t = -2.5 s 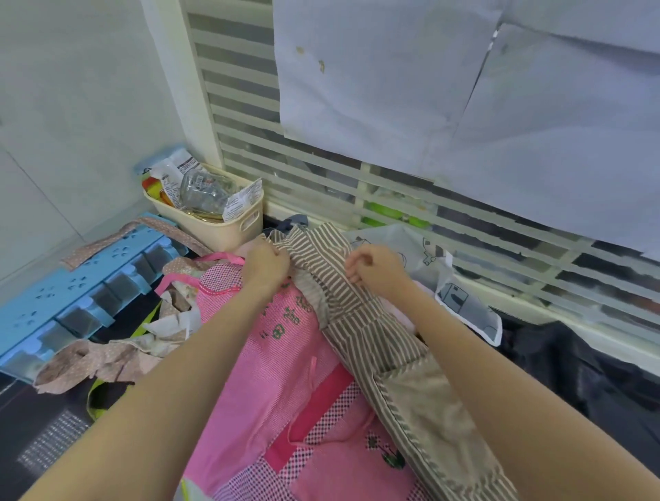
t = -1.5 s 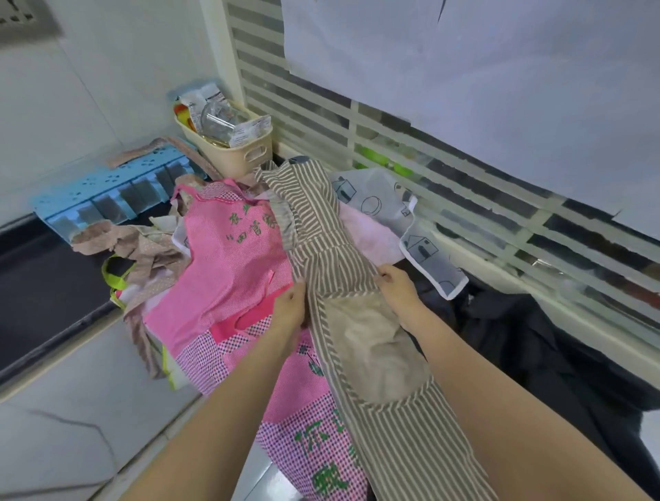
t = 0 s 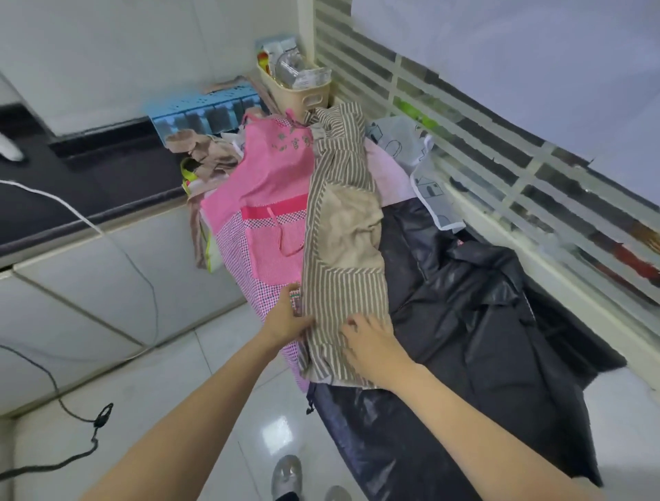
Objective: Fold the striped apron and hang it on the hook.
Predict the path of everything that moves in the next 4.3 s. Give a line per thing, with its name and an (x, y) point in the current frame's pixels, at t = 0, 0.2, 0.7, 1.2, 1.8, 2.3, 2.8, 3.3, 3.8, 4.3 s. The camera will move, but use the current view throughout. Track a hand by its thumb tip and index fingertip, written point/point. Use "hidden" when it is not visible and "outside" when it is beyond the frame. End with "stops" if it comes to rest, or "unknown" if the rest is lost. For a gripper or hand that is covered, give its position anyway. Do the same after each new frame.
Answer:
brown and white striped apron: (345, 238) (345, 239) (344, 239) (342, 227) (343, 221) (343, 220) (343, 227) (341, 211) (344, 236) (342, 239)
left hand: (310, 320)/(302, 295) (322, 340)/(308, 340) (270, 345)/(296, 311) (300, 324)/(307, 312) (303, 294)/(305, 295) (302, 287)/(307, 295) (331, 341)/(347, 298) (322, 300)/(316, 272) (310, 285)/(304, 306) (339, 317)/(345, 282)
right hand: (346, 348)/(339, 323) (325, 380)/(322, 330) (355, 376)/(329, 333) (336, 309)/(353, 320) (383, 329)/(361, 312) (375, 271)/(385, 292) (364, 300)/(373, 279) (376, 292)/(368, 284) (383, 281)/(388, 303) (372, 306)/(370, 277)

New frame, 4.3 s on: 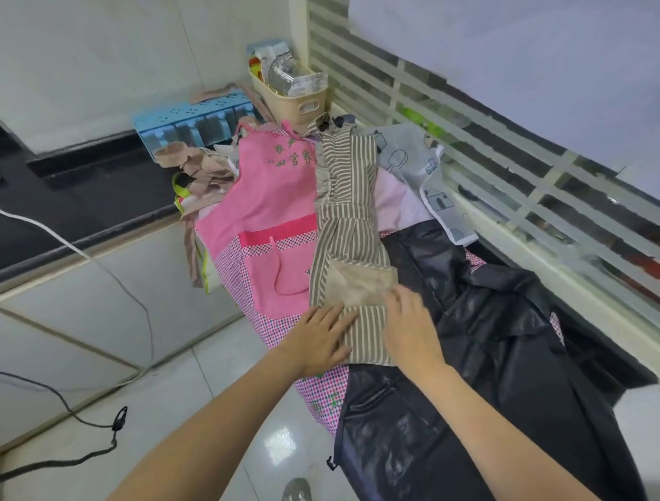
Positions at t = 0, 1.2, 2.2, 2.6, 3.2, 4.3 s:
brown and white striped apron: (353, 258) (348, 246) (347, 247) (344, 241) (343, 282) (346, 298)
left hand: (357, 346)/(357, 304) (314, 284)/(310, 292) (337, 326)/(344, 268) (319, 265)/(332, 263) (318, 287)/(304, 302) (321, 289)/(324, 283)
right hand: (388, 329)/(384, 297) (376, 284)/(384, 289) (379, 344)/(372, 296) (364, 274)/(367, 266) (359, 295)/(375, 304) (335, 262)/(330, 264)

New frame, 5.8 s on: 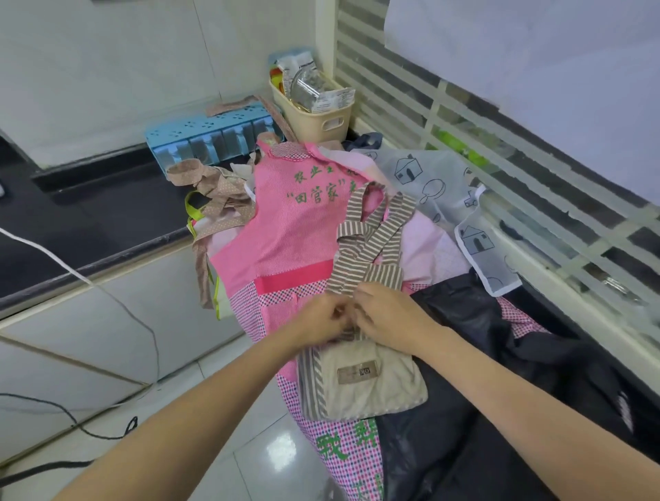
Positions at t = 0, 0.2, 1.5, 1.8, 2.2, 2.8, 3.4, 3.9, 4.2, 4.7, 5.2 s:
brown and white striped apron: (363, 346) (362, 342) (369, 293) (367, 302) (365, 306) (368, 305) (380, 297) (379, 303) (384, 283) (361, 229) (366, 237)
left hand: (344, 314)/(351, 313) (344, 338)/(351, 347) (347, 278)/(329, 287) (334, 276)/(326, 294) (348, 273)/(337, 265) (344, 329)/(371, 280) (347, 314)/(368, 280) (345, 310)/(369, 288) (354, 290)/(357, 279) (364, 242)/(354, 234) (370, 223)/(361, 206)
right hand: (351, 305)/(353, 305) (349, 367)/(362, 358) (381, 271)/(384, 287) (388, 285)/(397, 295) (399, 298)/(403, 286) (359, 246)/(369, 221) (378, 234)/(383, 218) (404, 183)/(398, 179) (378, 198)/(378, 204) (354, 238)/(361, 217) (367, 258)/(370, 207)

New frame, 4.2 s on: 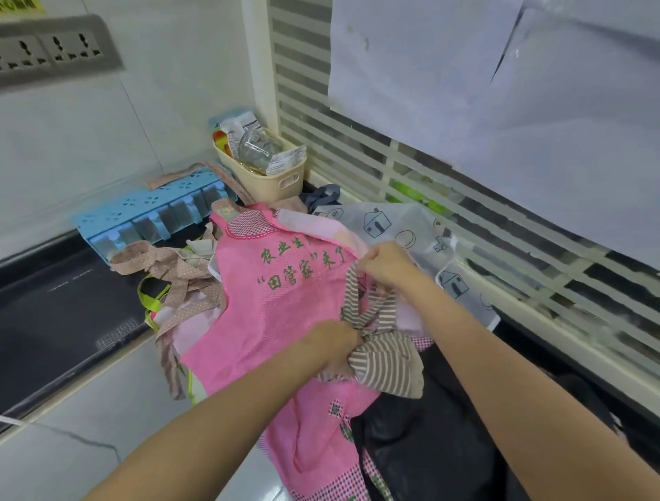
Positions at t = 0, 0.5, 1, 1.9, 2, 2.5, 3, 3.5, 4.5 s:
brown and white striped apron: (384, 353) (350, 302) (354, 306) (376, 303) (380, 303) (393, 303) (367, 283) (380, 263) (373, 225)
left hand: (353, 365)/(352, 349) (354, 313)/(341, 305) (356, 292)/(342, 274) (369, 264)/(365, 255) (380, 265)/(378, 260) (356, 271)/(378, 259) (352, 243)/(347, 237) (363, 241)/(351, 240) (341, 222)/(338, 219)
right hand: (360, 267)/(363, 275) (347, 316)/(348, 290) (359, 327)/(352, 274) (363, 291)/(368, 270) (371, 290)/(374, 270) (391, 286)/(389, 275) (366, 255)/(376, 253) (392, 243)/(395, 246) (350, 261)/(349, 261)

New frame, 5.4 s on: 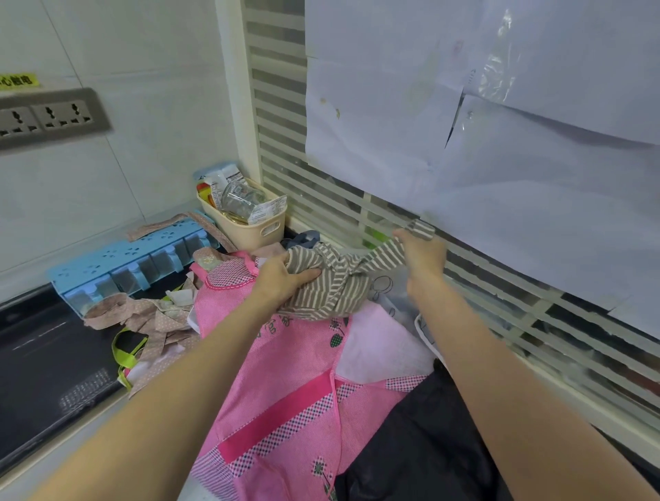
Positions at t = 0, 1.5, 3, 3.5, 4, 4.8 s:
brown and white striped apron: (328, 284) (329, 261) (342, 217) (346, 241) (373, 226) (438, 46)
left hand: (320, 271)/(307, 260) (305, 244)/(308, 239) (323, 225)/(323, 221) (339, 210)/(343, 221) (348, 163)/(353, 187) outside/(377, 38)
right hand: (394, 233)/(400, 234) (361, 302)/(352, 307) (335, 234)/(336, 235) (358, 266)/(353, 240) (384, 206)/(380, 200) outside

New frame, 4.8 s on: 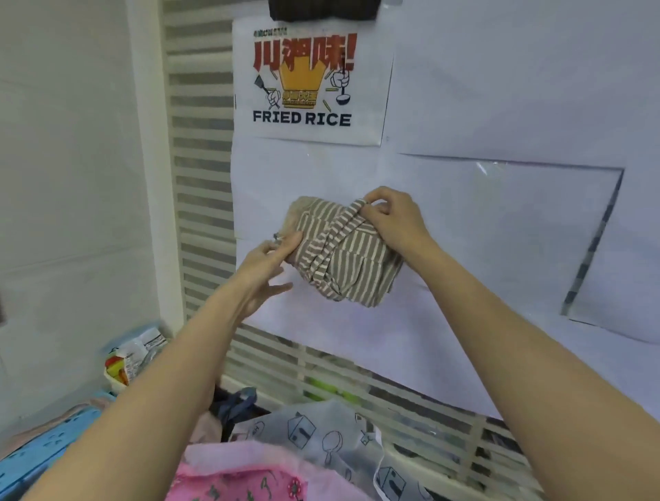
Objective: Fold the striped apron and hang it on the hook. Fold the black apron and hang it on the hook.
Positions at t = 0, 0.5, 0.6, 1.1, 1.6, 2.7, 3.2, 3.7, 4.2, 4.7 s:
brown and white striped apron: (343, 251) (343, 142) (349, 110) outside outside outside hidden hidden hidden hidden
left hand: (304, 228)/(298, 241) (315, 108)/(310, 78) (312, 76)/(309, 51) outside outside outside (302, 119)/(308, 119) (368, 456)/(370, 470) outside (471, 457)/(459, 455)
right hand: (360, 205)/(358, 205) (368, 63)/(368, 73) (378, 22)/(383, 26) outside outside outside (328, 126)/(314, 135) (401, 478)/(399, 495) outside (462, 500)/(456, 455)

